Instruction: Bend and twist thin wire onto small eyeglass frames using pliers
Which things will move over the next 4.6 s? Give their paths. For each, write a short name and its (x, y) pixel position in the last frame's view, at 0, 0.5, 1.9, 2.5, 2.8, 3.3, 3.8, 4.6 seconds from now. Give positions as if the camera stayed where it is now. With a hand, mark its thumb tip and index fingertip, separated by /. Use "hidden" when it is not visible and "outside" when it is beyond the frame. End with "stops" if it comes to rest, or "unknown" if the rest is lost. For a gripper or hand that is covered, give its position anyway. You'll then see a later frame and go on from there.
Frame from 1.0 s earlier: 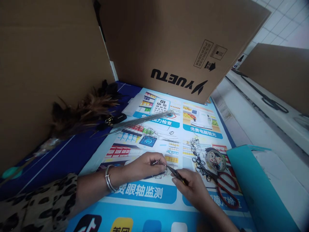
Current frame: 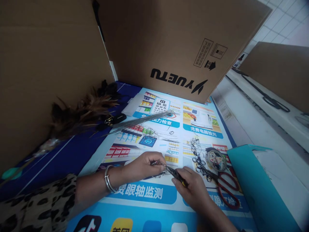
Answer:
right hand: (175, 179)/(176, 178) (177, 178)/(174, 170) stops

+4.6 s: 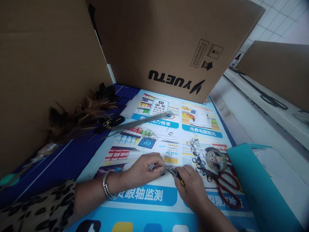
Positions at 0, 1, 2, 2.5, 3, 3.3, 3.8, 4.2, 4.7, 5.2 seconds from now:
right hand: (177, 177)/(175, 171) (178, 177)/(175, 170) (177, 179)/(177, 180) (177, 179)/(174, 175) (176, 179)/(174, 170) (177, 179)/(175, 171) stops

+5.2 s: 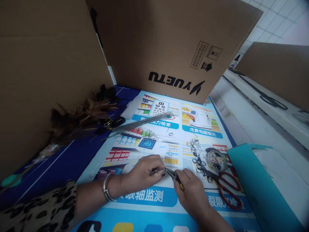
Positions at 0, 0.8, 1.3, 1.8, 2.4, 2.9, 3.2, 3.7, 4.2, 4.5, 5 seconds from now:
left hand: (161, 170)/(162, 175) (165, 170)/(169, 170) (164, 170)/(165, 173) (163, 170)/(165, 173) (164, 170)/(165, 174) (164, 170)/(165, 174) (164, 170)/(165, 174) (166, 168)/(166, 172) (165, 169)/(166, 171) (164, 169)/(165, 173) (163, 171)/(165, 174)
right hand: (177, 181)/(174, 173) (175, 181)/(180, 191) (174, 184)/(177, 195) (174, 185)/(174, 189) (175, 183)/(173, 183) (175, 183)/(173, 183) (176, 182)/(173, 181) (175, 180)/(174, 182) (175, 182)/(175, 184) (176, 182)/(175, 181) (177, 183)/(176, 184)

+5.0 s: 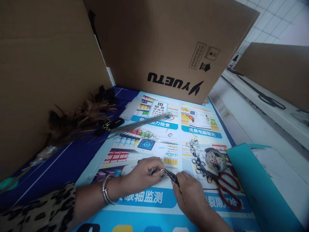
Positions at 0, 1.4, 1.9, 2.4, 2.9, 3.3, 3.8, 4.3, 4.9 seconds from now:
left hand: (162, 171)/(164, 175) (163, 163)/(164, 167) (164, 165)/(164, 168) (165, 166)/(165, 171) (166, 165)/(166, 168) (166, 168)/(167, 168) (165, 170)/(166, 170) (165, 171)/(165, 173) (165, 171)/(164, 173)

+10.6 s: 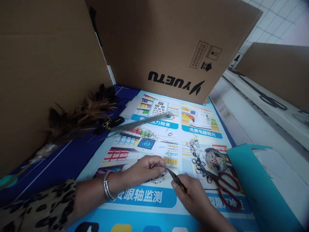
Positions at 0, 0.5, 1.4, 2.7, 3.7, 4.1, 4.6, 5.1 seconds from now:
left hand: (166, 169)/(165, 172) (166, 170)/(165, 172) (165, 170)/(163, 170) (166, 173)/(164, 174) (163, 171)/(161, 167) stops
right hand: (175, 183)/(179, 191) (175, 183)/(179, 190) (175, 181)/(178, 186) (176, 181)/(179, 189) (171, 182)/(168, 189) (171, 184)/(168, 190) (173, 183)/(170, 190) (175, 181)/(174, 186)

